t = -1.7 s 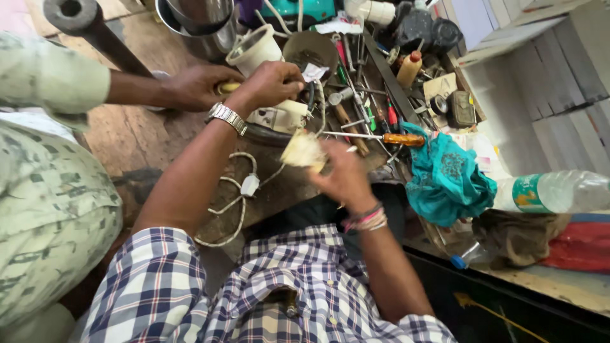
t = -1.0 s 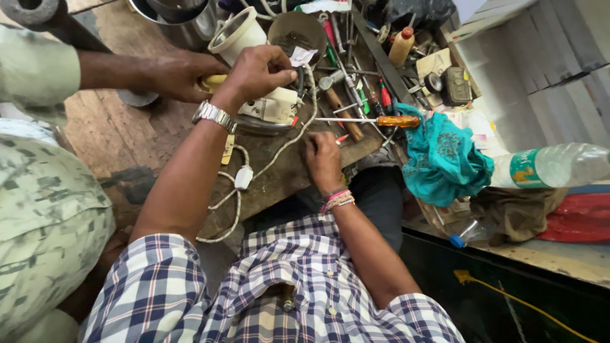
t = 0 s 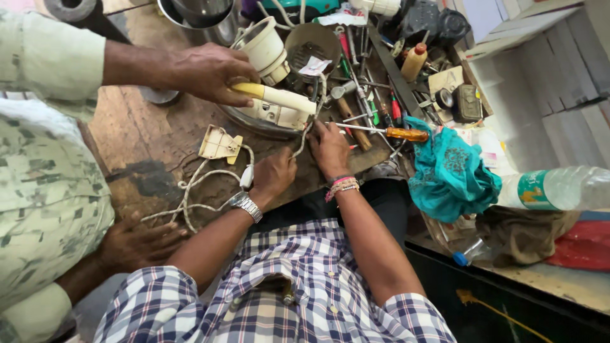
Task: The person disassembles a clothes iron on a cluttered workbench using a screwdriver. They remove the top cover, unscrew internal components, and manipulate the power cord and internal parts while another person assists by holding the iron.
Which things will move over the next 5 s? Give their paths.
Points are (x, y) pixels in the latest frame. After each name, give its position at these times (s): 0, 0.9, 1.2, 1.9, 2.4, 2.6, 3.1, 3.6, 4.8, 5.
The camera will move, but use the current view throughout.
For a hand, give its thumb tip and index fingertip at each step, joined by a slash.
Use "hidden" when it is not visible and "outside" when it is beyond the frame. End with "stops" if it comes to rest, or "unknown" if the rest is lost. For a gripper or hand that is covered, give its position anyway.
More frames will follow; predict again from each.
left hand: (296, 157)/(290, 156) (308, 146)/(303, 143) (300, 147)/(294, 143) (303, 157)/(298, 151) (316, 166)/(317, 152) stops
right hand: (308, 137)/(314, 120) (308, 137)/(313, 130) (299, 152)/(303, 146) (296, 163)/(299, 160) (301, 163)/(301, 154) stops

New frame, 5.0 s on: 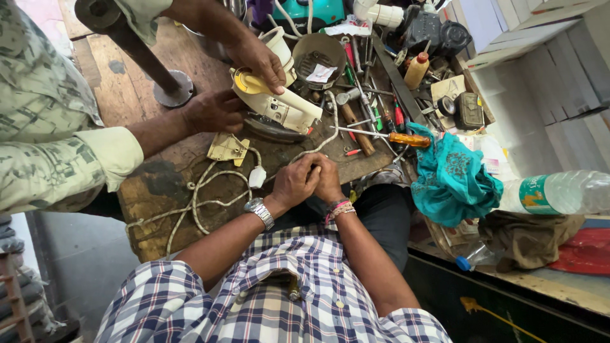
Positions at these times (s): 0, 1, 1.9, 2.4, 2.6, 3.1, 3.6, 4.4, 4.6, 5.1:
left hand: (319, 169)/(320, 157) (319, 169)/(320, 156) (316, 170)/(317, 157) (315, 171)/(316, 158) (316, 169)/(317, 157) (307, 173)/(297, 150) (311, 172)/(307, 152) stops
right hand: (305, 168)/(305, 160) (305, 168)/(304, 160) (302, 170)/(302, 162) (302, 170)/(302, 163) (302, 168)/(302, 160) (298, 155)/(298, 150) (316, 212)/(335, 219) (334, 237)/(334, 229) (386, 200)/(386, 193) (342, 183)/(342, 168)

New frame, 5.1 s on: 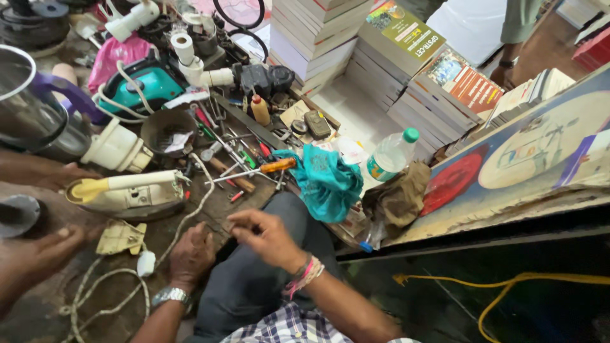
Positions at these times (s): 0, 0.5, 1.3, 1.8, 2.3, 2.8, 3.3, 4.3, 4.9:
cream and yellow clothes iron: (129, 193) (129, 193) (136, 193) (138, 195) (138, 196) (141, 196) (138, 197) (143, 194) (137, 193)
orange-handled screwdriver: (268, 168) (268, 168) (267, 170) (248, 172) (241, 179) (239, 177) (238, 175) (237, 165) (239, 174)
left hand: (212, 235)/(204, 222) (205, 236)/(201, 226) (151, 190)/(156, 176) (130, 193)/(132, 178) (122, 193)/(125, 181) (123, 195)/(129, 179) (122, 195)/(129, 180) (153, 193)/(137, 175) (165, 189)/(155, 176)
right hand: (237, 232)/(232, 219) (227, 213)/(226, 197) (284, 177)/(278, 165) (266, 173)/(278, 163) (259, 173)/(270, 165) (256, 169)/(266, 163) (256, 166)/(265, 163) (252, 159)/(261, 150) (254, 165)/(264, 162)

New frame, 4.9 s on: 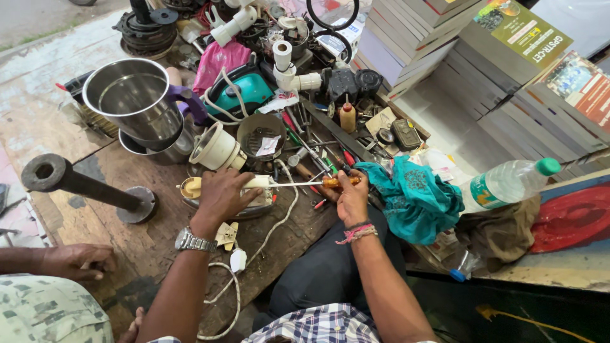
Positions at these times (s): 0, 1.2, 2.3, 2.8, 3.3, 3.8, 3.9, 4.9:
cream and yellow clothes iron: (236, 193) (240, 198) (239, 199) (241, 199) (232, 197) (231, 199) (230, 199) (250, 207)
orange-handled screwdriver: (330, 182) (357, 179) (354, 179) (352, 181) (358, 175) (355, 177) (358, 175) (328, 166)
left hand: (262, 191)/(252, 178) (260, 198)/(270, 186) (261, 196)/(272, 184) (264, 198)/(279, 182) (173, 187)/(158, 173) (213, 222)/(195, 193) (213, 224)/(195, 193) (238, 239)/(221, 217)
right hand: (342, 172)/(350, 169) (371, 168)/(385, 166) (367, 168)/(381, 166) (368, 169)/(384, 167) (386, 173)/(393, 169) (378, 174)/(389, 171) (381, 176)/(387, 174) (301, 160)/(300, 156)

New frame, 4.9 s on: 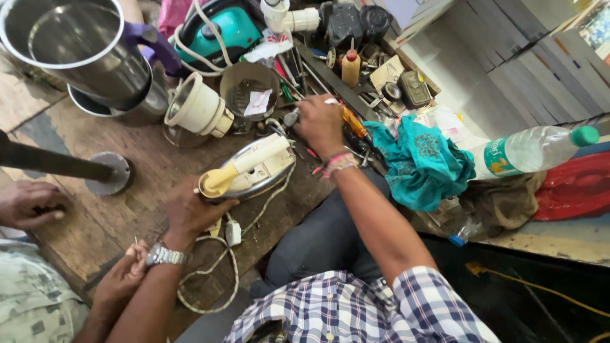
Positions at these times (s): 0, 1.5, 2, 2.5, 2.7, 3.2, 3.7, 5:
cream and yellow clothes iron: (248, 169) (260, 167) (249, 177) (252, 178) (252, 175) stops
small green-handled screwdriver: hidden (328, 111) (285, 158) (285, 160) (282, 162) (282, 171) (285, 175) (255, 197)
left hand: (234, 201)/(215, 178) (252, 205)/(226, 178) (250, 201)/(230, 170) (244, 201)/(229, 175) stops
right hand: (300, 113)/(299, 108) (314, 114)/(317, 106) (284, 159)/(287, 151) (283, 164)/(286, 156) (273, 170)/(277, 162) (263, 174)/(268, 169) (278, 177)/(285, 170) (262, 210)/(255, 197)

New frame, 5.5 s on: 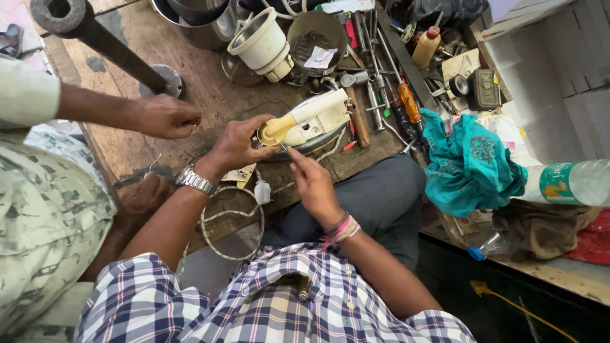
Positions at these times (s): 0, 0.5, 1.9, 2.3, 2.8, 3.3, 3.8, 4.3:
small green-handled screwdriver: (286, 150) (285, 145) (352, 145) (359, 134) (351, 124) (356, 121) (351, 141) (367, 139)
left hand: (274, 150)/(272, 116) (275, 146)/(273, 114) (285, 144)/(276, 110) (285, 139)/(275, 108) (277, 152)/(270, 119) (285, 150)/(277, 119) (298, 141)/(286, 106) (295, 140)/(282, 107)
right hand: (292, 167)/(289, 148) (292, 164)/(288, 146) (343, 140)/(346, 135) (345, 130)/(353, 116) (336, 118)/(340, 107) (341, 117)/(350, 102) (355, 149)/(352, 132) (364, 129)/(365, 129)

